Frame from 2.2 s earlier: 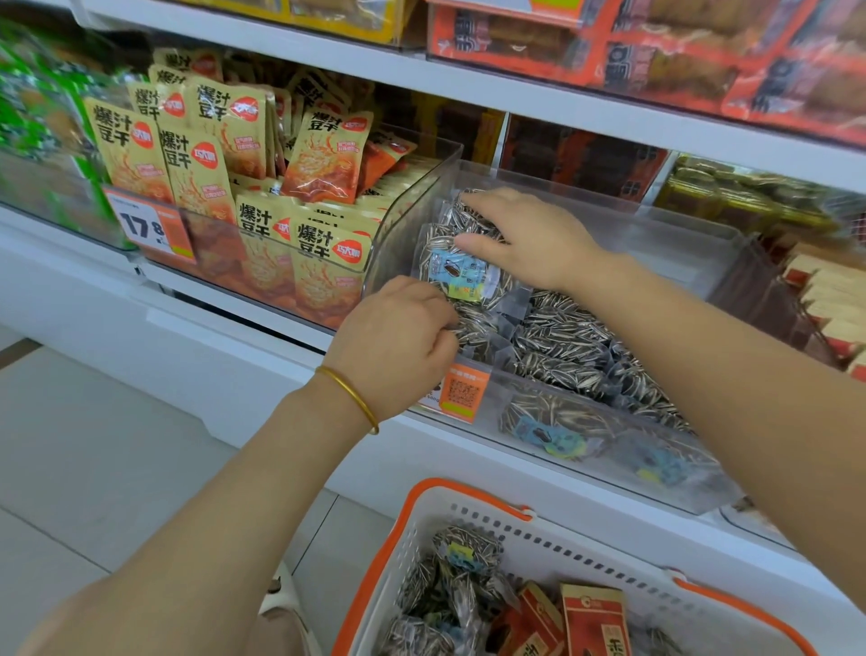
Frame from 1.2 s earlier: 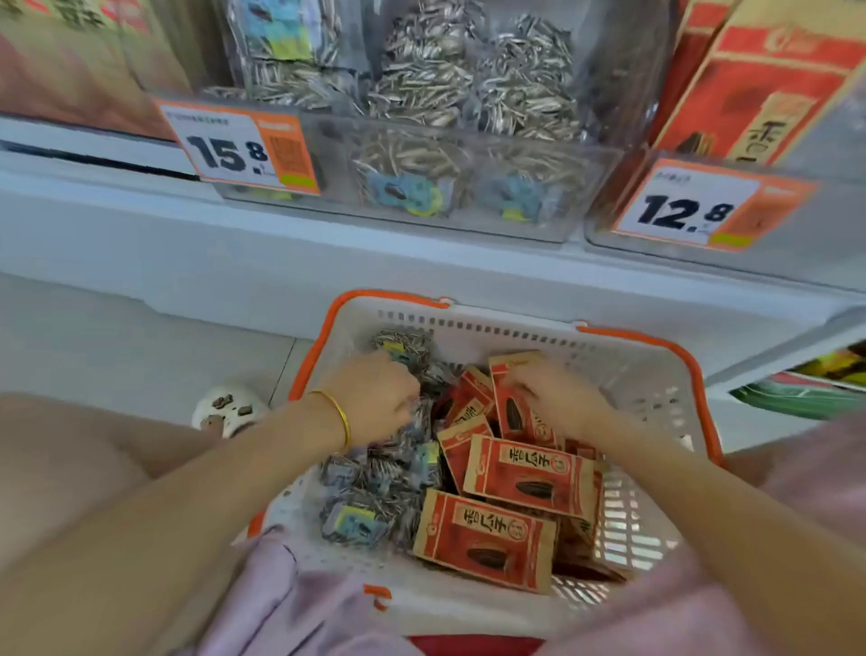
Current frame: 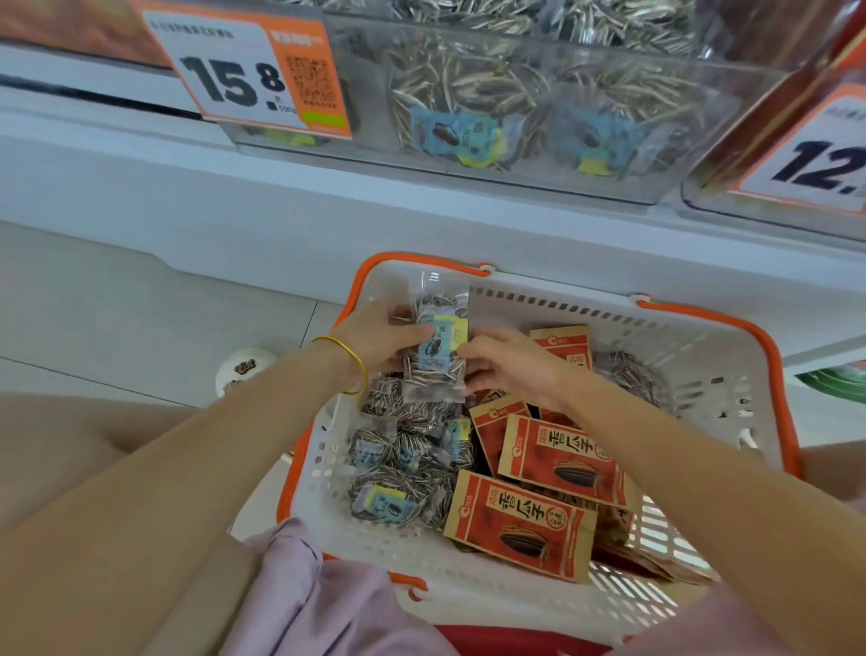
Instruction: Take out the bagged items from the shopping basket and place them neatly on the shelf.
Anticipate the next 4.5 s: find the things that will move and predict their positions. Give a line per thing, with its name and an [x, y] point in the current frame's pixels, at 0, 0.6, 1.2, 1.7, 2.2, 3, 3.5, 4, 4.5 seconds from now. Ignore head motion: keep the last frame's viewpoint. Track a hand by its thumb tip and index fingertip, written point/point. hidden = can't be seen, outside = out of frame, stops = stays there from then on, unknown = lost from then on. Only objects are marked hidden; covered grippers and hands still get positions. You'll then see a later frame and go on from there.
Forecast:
clear sunflower seed packet with blue label: [438, 341] [390, 320] [453, 346] [462, 349] [486, 377] [353, 34] hidden hidden hidden
clear sunflower seed packet with blue label: hidden [432, 349] [534, 383] [547, 380] [554, 383] outside outside outside outside
left hand: [435, 328]/[424, 320] [382, 294]/[364, 287] [434, 340]/[439, 315] [458, 331]/[448, 306] [493, 300]/[503, 309] outside outside outside outside
right hand: [455, 352]/[439, 350] [440, 350]/[433, 341] [558, 358]/[543, 327] [542, 327]/[539, 309] [518, 314]/[517, 296] outside outside outside outside

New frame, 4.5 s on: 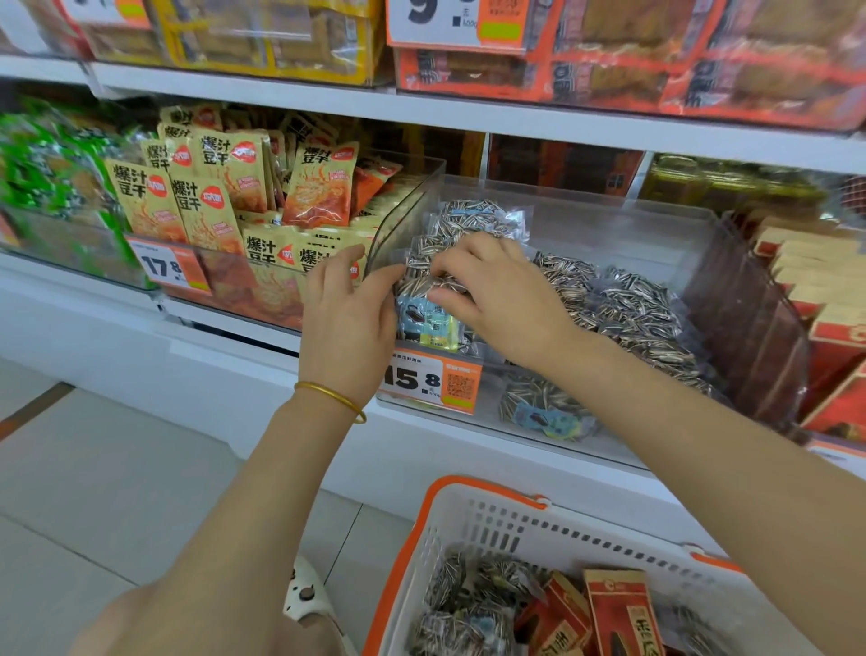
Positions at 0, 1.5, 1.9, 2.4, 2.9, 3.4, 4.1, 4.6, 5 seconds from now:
clear sunflower seed packet with blue label: [433, 307] [407, 300] stops
clear sunflower seed packet with blue label: hidden [489, 647] [463, 649] outside [544, 630] [550, 609] [574, 595] [557, 601] [566, 624]
clear sunflower seed packet with blue label: hidden hidden hidden [532, 607] [622, 581] [601, 598] [624, 577] [637, 571] [647, 626]
left hand: [381, 290]/[395, 270] [459, 593]/[464, 587] outside/[429, 644] [460, 613]/[463, 615] [520, 542]/[522, 544] [526, 526]/[536, 529] [582, 541]/[587, 563] [566, 561]/[576, 548] [602, 552]/[597, 572]
right hand: [428, 290]/[435, 274] [572, 622]/[543, 600] outside/[471, 597] [547, 640]/[548, 580] [638, 633]/[638, 559] outside/[621, 587] [609, 642]/[621, 546] [629, 607]/[635, 538] outside/[596, 553]

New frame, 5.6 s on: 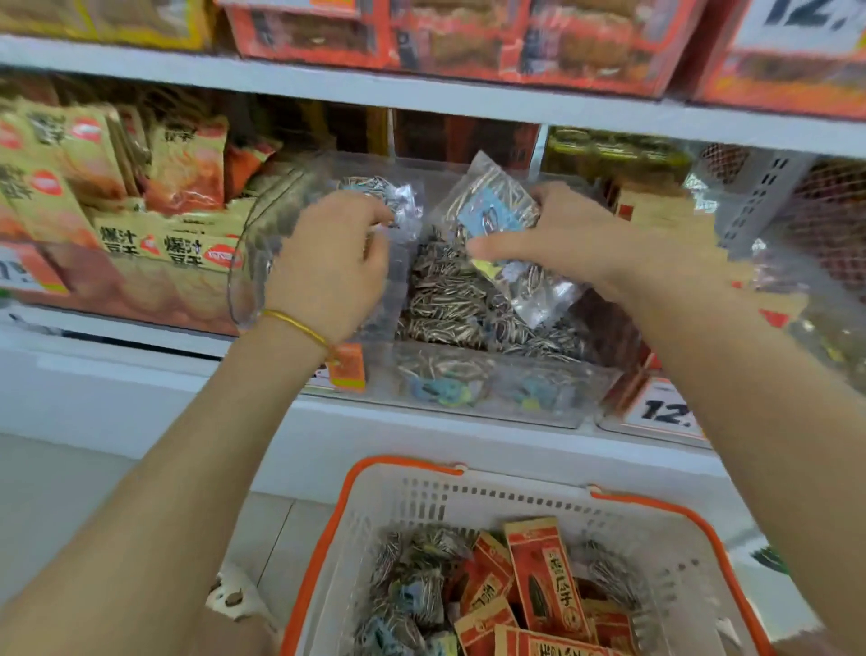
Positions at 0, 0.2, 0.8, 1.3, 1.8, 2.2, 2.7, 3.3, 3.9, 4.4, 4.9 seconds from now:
clear sunflower seed packet with blue label: [501, 230] [476, 207] [455, 218] [457, 216] [455, 219] [450, 216] [456, 211] hidden hidden hidden [449, 211]
clear sunflower seed packet with blue label: hidden hidden hidden hidden hidden hidden hidden [415, 589] [415, 589] [462, 557] [451, 547]
clear sunflower seed packet with blue label: hidden hidden hidden hidden hidden hidden hidden hidden [424, 546] [487, 514] [552, 554]
left hand: [380, 227]/[382, 219] [398, 237]/[391, 205] [392, 238]/[390, 214] [396, 238]/[389, 212] [394, 233]/[381, 222] [396, 233]/[381, 225] [396, 236]/[384, 226] [353, 560]/[361, 532] [369, 549]/[365, 527] [434, 533]/[424, 514] [449, 527]/[440, 502]
right hand: [458, 243]/[500, 208] [454, 234]/[500, 168] [428, 219]/[451, 170] [440, 233]/[458, 170] [440, 226]/[457, 188] [438, 237]/[449, 179] [439, 224]/[456, 160] [432, 589]/[423, 545] [439, 611]/[433, 557] [482, 605]/[481, 512] [545, 576]/[539, 549]

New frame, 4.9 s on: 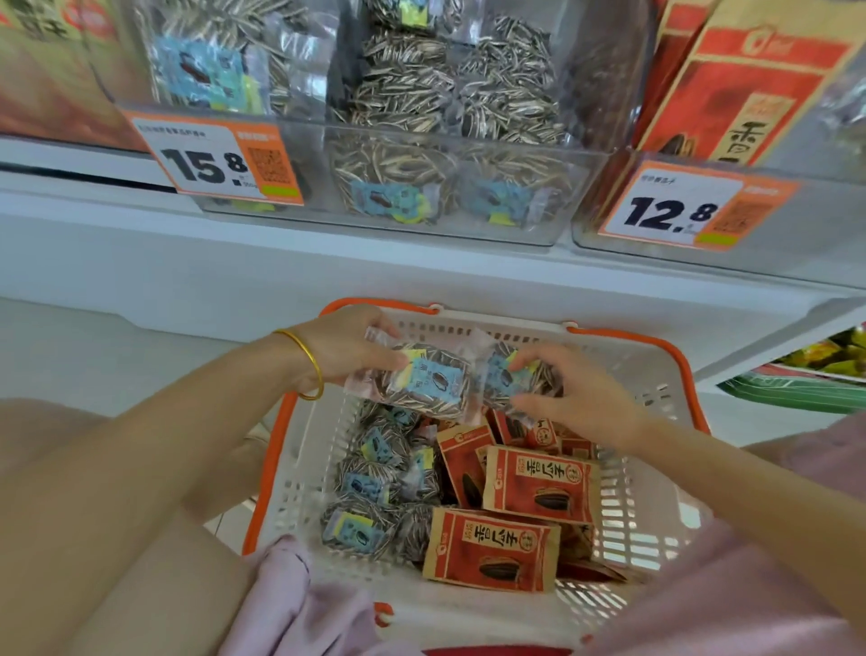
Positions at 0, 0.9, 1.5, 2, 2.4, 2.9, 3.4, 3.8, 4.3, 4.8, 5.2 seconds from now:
clear sunflower seed packet with blue label: [424, 379] [419, 347] [437, 327] hidden hidden hidden hidden hidden hidden hidden hidden
clear sunflower seed packet with blue label: [514, 376] [488, 395] [465, 367] [508, 269] [472, 9] [419, 32] [408, 30] [409, 34] [404, 12] stops
left hand: [411, 353]/[404, 332] [405, 363]/[423, 336] [483, 384]/[495, 338] [501, 304]/[506, 217] outside [307, 20]/outside [305, 17]/outside [298, 3]/outside [332, 345]/[332, 349] [300, 378]/[310, 367] [302, 364]/[313, 354]
right hand: [505, 394]/[502, 373] [520, 388]/[508, 352] [512, 339]/[497, 312] [481, 240]/[486, 204] outside [380, 49]/outside [363, 52]/outside [368, 25]/outside [418, 375]/[408, 369] [365, 387]/[404, 385] [348, 396]/[394, 384]

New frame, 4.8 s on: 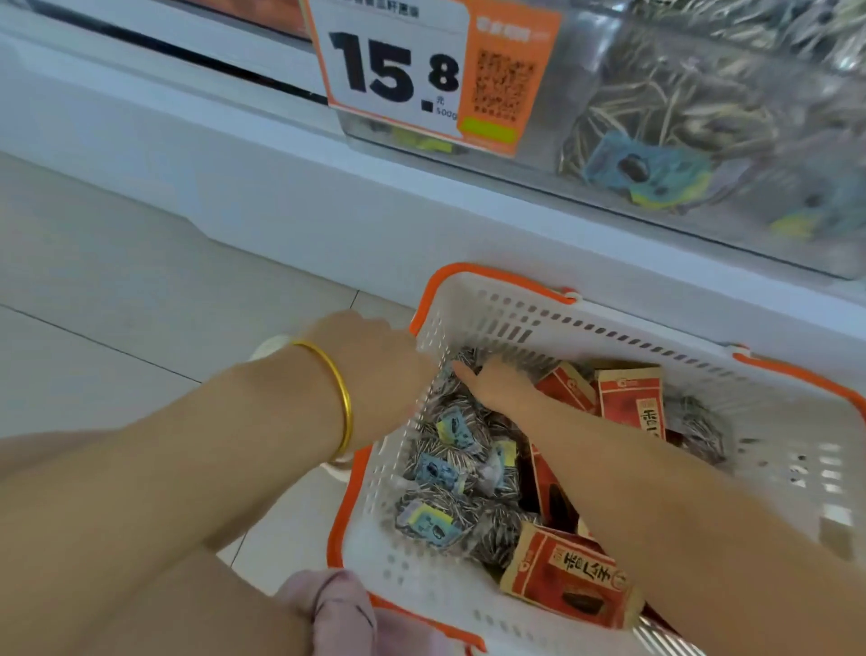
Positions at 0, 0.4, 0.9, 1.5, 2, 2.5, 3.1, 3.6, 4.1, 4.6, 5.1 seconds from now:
clear sunflower seed packet with blue label: hidden [456, 368] [478, 390] [590, 396] [633, 409] hidden hidden hidden hidden hidden hidden
clear sunflower seed packet with blue label: hidden hidden [507, 383] [689, 437] [687, 438] outside outside outside outside outside outside
left hand: [423, 374]/[430, 357] [431, 360]/[436, 341] [465, 375]/[483, 321] [614, 361]/[601, 324] [750, 388]/[655, 330] outside outside outside outside [482, 386]/[462, 372] [473, 369]/[474, 340]
right hand: [451, 360]/[487, 361] [431, 365]/[475, 356] [478, 399]/[499, 367] [733, 443]/[745, 379] [751, 426]/[757, 374] outside outside outside outside [505, 424]/[487, 393] [435, 477]/[441, 438]

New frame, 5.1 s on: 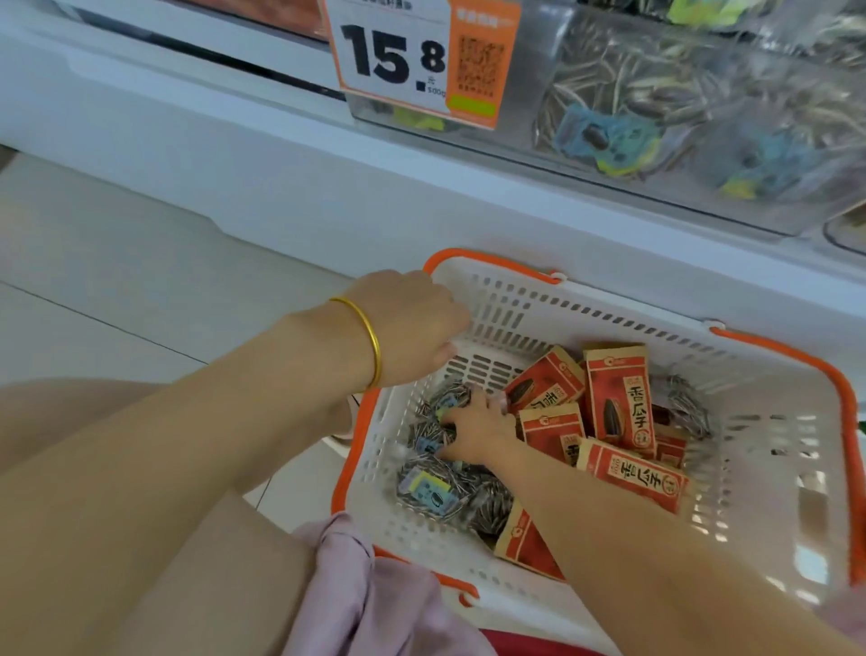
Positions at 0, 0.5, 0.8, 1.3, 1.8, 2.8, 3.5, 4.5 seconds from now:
clear sunflower seed packet with blue label: [447, 406] [518, 374] [570, 372] [586, 354] [619, 278] hidden hidden hidden
clear sunflower seed packet with blue label: hidden [559, 340] [645, 353] [687, 348] [743, 329] outside outside outside
left hand: [465, 328]/[468, 307] [522, 354]/[521, 305] [568, 354]/[583, 301] [574, 331]/[597, 302] [667, 264]/[644, 225] outside outside outside
right hand: [434, 451]/[441, 417] [512, 387]/[527, 351] [657, 368]/[651, 347] [712, 356]/[710, 283] [730, 353]/[747, 222] outside outside outside

